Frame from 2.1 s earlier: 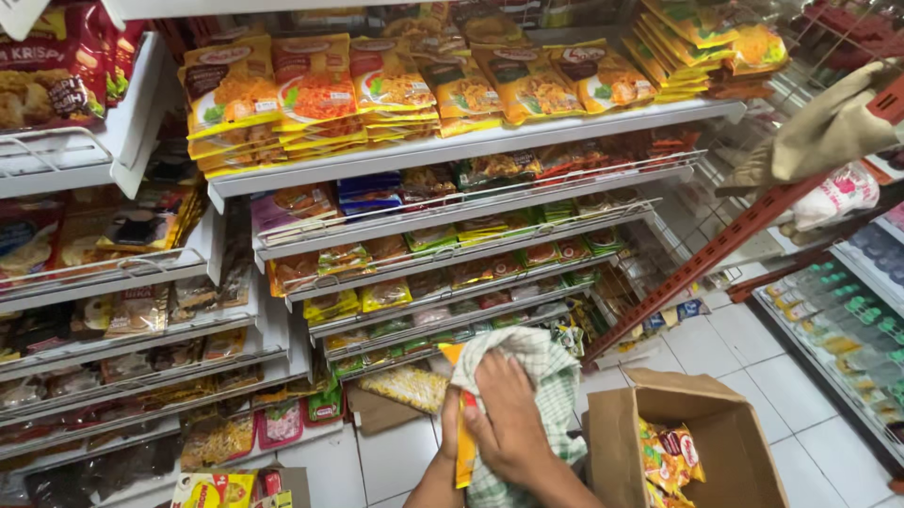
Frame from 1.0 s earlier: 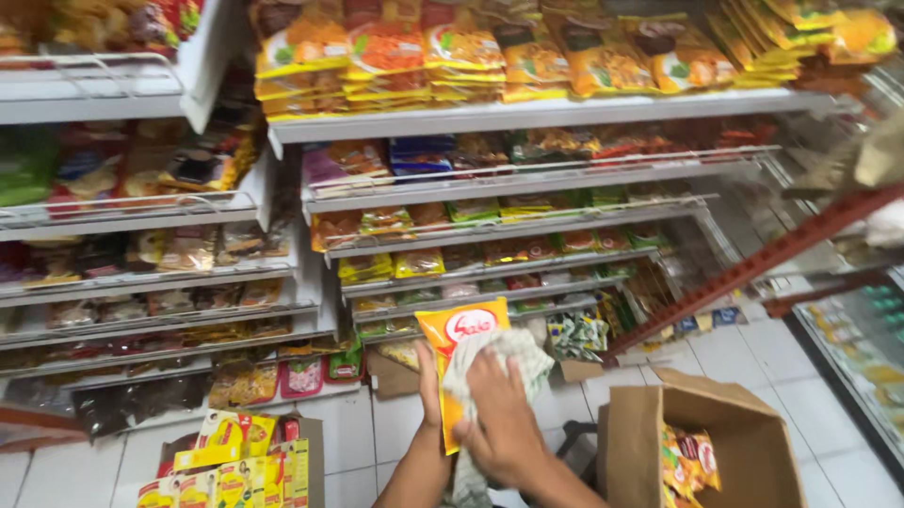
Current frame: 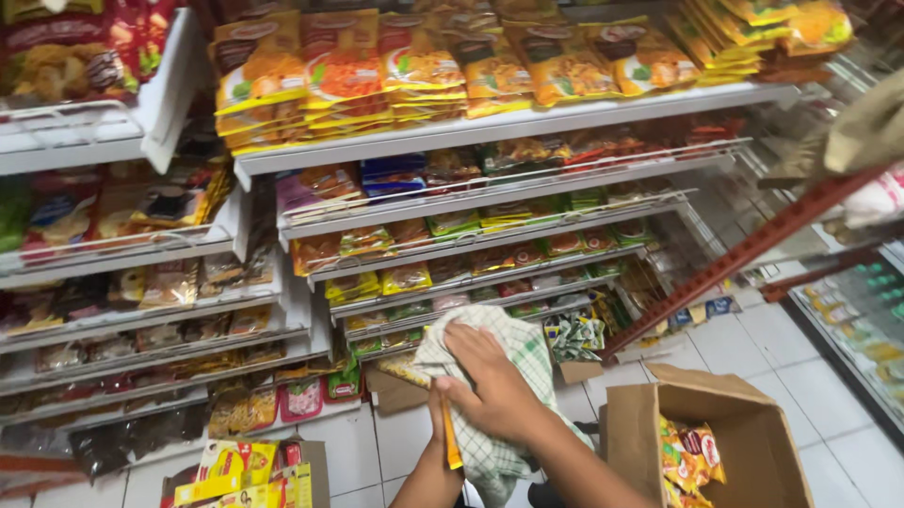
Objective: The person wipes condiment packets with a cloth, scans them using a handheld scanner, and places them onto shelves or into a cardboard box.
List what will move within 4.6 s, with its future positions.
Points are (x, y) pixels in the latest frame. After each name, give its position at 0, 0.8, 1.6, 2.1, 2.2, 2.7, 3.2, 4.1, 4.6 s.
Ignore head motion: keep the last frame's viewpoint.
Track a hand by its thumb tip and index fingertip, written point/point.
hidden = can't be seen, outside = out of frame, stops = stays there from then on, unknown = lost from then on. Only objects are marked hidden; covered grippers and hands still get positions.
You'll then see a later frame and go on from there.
yellow Sasa seasoning packet: (451, 423) (468, 385) (478, 352) (477, 350) (479, 350) (485, 350) (452, 305) (385, 399) (468, 418)
green and white checked cloth: (497, 395) (500, 340) (492, 301) (493, 302) (494, 303) (503, 304) (497, 307) (463, 442) (525, 476)
left hand: (437, 372)/(464, 341) (438, 327)/(477, 294) (436, 307)/(462, 271) (439, 305)/(464, 271) (439, 307)/(465, 272) (448, 303)/(472, 267) (431, 304)/(463, 272) (318, 405)/(355, 350) (409, 405)/(447, 377)
right hand: (443, 386)/(447, 335) (540, 66)/(537, 74) outside outside outside outside (477, 332)/(469, 272) (478, 411)/(467, 421) (519, 379)/(528, 362)

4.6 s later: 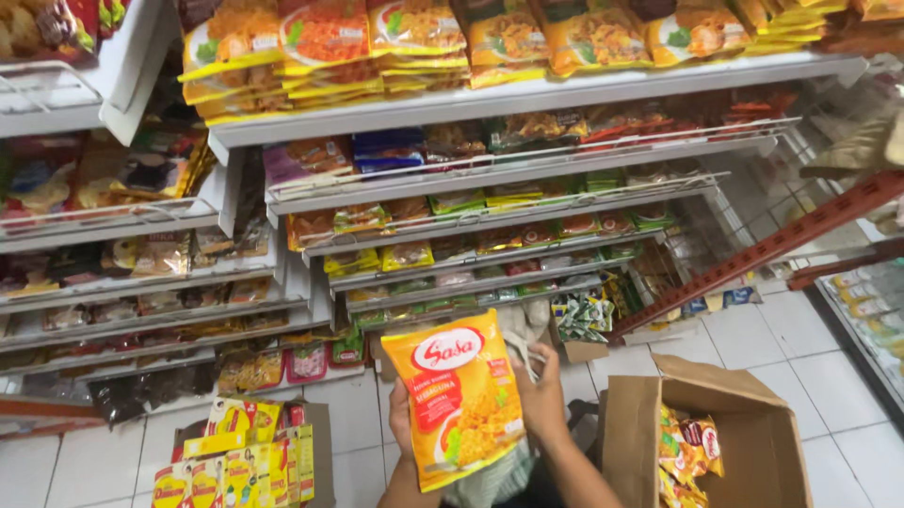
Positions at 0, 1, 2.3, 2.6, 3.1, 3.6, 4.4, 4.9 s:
yellow Sasa seasoning packet: (456, 398) (483, 374) (600, 308) (615, 302) (614, 296) (618, 292) (603, 293) (600, 290)
green and white checked cloth: (511, 459) (530, 439) (622, 237) (629, 230) (628, 225) (631, 221) (614, 223) (611, 220)
left hand: (399, 378)/(440, 354) (456, 352)/(464, 341) (573, 284)/(587, 270) (586, 279)/(598, 263) (585, 274)/(601, 262) (588, 271)/(602, 258) (572, 273)/(587, 260) (571, 271)/(581, 256)
right hand: (516, 363)/(527, 347) (515, 373)/(500, 364) (697, 257)/(651, 249) outside/(875, 89) (900, 29)/(866, 55) (901, 11)/(870, 35) outside/(894, 18) outside

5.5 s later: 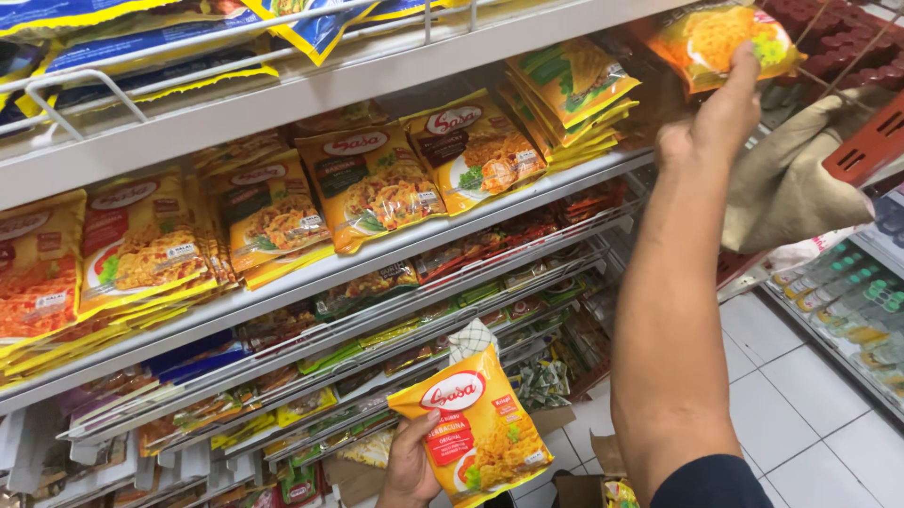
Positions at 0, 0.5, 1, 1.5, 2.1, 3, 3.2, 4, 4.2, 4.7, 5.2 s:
yellow Sasa seasoning packet: (473, 426) (467, 424) (481, 422) (400, 370) (407, 393) (409, 389) (408, 390) (404, 389) (405, 390) (403, 392) (396, 399)
green and white checked cloth: (472, 340) (465, 338) (477, 336) (373, 287) (377, 312) (376, 310) (374, 315) (372, 311) (372, 312) (369, 316) (360, 325)
orange Sajiku seasoning packets: (720, 41) (739, 57) (624, 198) (421, 140) (355, 119) hidden hidden hidden hidden hidden hidden
left hand: (434, 412)/(450, 386) (428, 411)/(447, 388) (442, 407)/(458, 381) (360, 372)/(373, 337) (369, 393)/(384, 359) (372, 389)/(383, 357) (367, 391)/(382, 360) (366, 389)/(382, 358) (365, 390)/(379, 361) (364, 393)/(378, 364) (356, 402)/(371, 371)
right hand: (747, 45)/(729, 34) (790, 85)/(773, 64) (673, 226)/(661, 179) (456, 128)/(436, 112) (352, 65)/(351, 82) (360, 59)/(368, 40) (369, 51)/(379, 32) (362, 60)/(376, 32) (352, 66)/(365, 31) (350, 58)/(363, 33) (355, 55)/(367, 36)

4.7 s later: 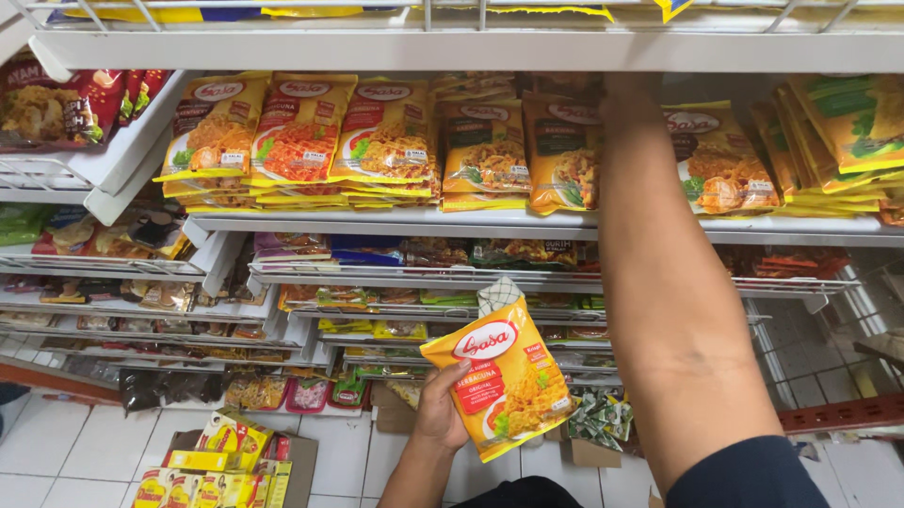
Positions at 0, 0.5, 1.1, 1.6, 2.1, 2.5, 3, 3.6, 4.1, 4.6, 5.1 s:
yellow Sasa seasoning packet: (500, 378) (490, 381) (496, 381) (521, 391) (542, 399) (538, 413) (533, 413) (524, 406) (524, 407) (510, 403) (508, 399)
green and white checked cloth: (499, 294) (486, 298) (498, 300) (539, 311) (556, 317) (555, 331) (555, 332) (550, 326) (545, 327) (525, 321) (520, 315)
orange Sajiku seasoning packets: outside outside outside outside outside outside outside outside (707, 211) (701, 97) (739, 93)
left hand: (466, 361)/(486, 340) (456, 365)/(477, 343) (463, 364)/(481, 345) (491, 368)/(510, 354) (511, 378)/(530, 359) (510, 387)/(531, 370) (507, 388)/(529, 372) (498, 380)/(520, 365) (496, 381)/(517, 366) (481, 380)/(505, 365) (479, 375)/(502, 357)
right hand: (585, 39)/(609, 19) (590, 38)/(610, 23) (593, 40)/(607, 29) outside outside outside outside outside (739, 253)/(738, 216) (721, 92)/(710, 86) (705, 49)/(689, 44)

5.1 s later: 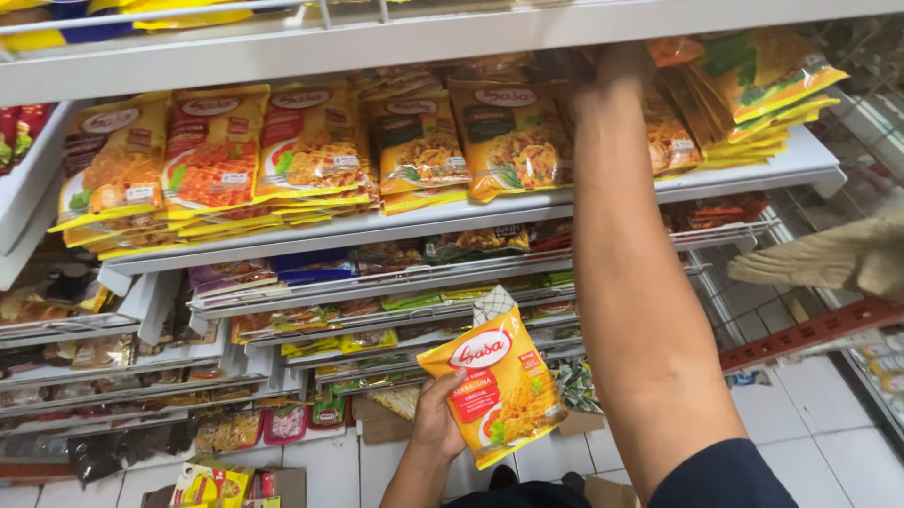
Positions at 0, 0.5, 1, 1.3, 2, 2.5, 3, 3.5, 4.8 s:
yellow Sasa seasoning packet: (494, 388) (488, 374) (496, 370) (497, 364) (492, 364) (498, 360) (677, 331) (903, 347) (885, 157)
green and white checked cloth: (493, 303) (485, 297) (490, 297) (490, 291) (481, 292) (487, 288) (663, 243) (703, 239) (640, 351)
yellow and green seasoning packet: (766, 71) (706, 86) (715, 88) (716, 83) (710, 90) (692, 110) stops
left hand: (462, 370)/(482, 348) (456, 366)/(475, 343) (462, 359)/(480, 339) (463, 358)/(478, 337) (456, 359)/(472, 341) (458, 356)/(470, 333) (566, 292)/(606, 283) (621, 274)/(658, 263) (592, 346)/(614, 344)
right hand: (626, 14)/(611, 11) (580, 11)/(581, 7) (593, 11)/(598, 3) (608, 10)/(613, 2) (578, 6)/outside (549, 61)/(554, 53) (755, 407)/(682, 350) (846, 371)/(837, 326) (848, 159)/(815, 183)

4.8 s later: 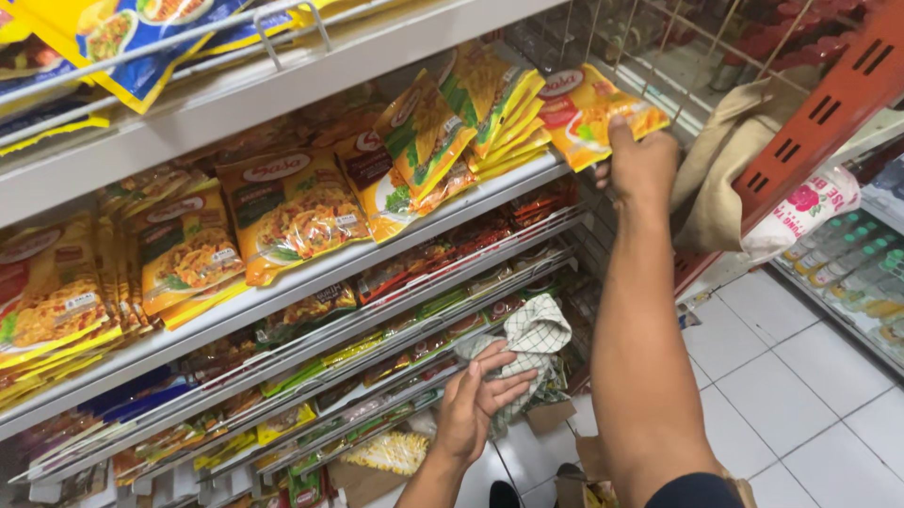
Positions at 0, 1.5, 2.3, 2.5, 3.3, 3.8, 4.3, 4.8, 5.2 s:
yellow Sasa seasoning packet: (593, 116) (565, 117) (575, 101) (567, 114) stops
green and white checked cloth: (523, 346) (513, 351) (529, 351) (527, 351) (503, 358) (497, 357) (494, 362) (491, 363) (487, 363)
yellow and green seasoning packet: (424, 134) (424, 134) (424, 134) (424, 134) (424, 134) (424, 134) (424, 134) (424, 134) (394, 155)
yellow and green seasoning packet: (483, 92) (483, 92) (483, 92) (483, 92) (468, 97) (451, 95) (459, 80) (459, 90) (467, 84)
left hand: (472, 361)/(504, 345) (465, 369)/(496, 358) (483, 363)/(514, 360) (481, 363)/(509, 354) (460, 372)/(484, 359) (459, 375)/(477, 356) (456, 377)/(475, 359) stops
right hand: (616, 108)/(604, 136) (582, 81)/(583, 78) (552, 141)/(563, 109) (569, 159)/(571, 134) (514, 78)/(518, 90) (470, 93)/(470, 68) (472, 53)/(488, 59) (479, 70)/(488, 69) (416, 178)/(421, 141)

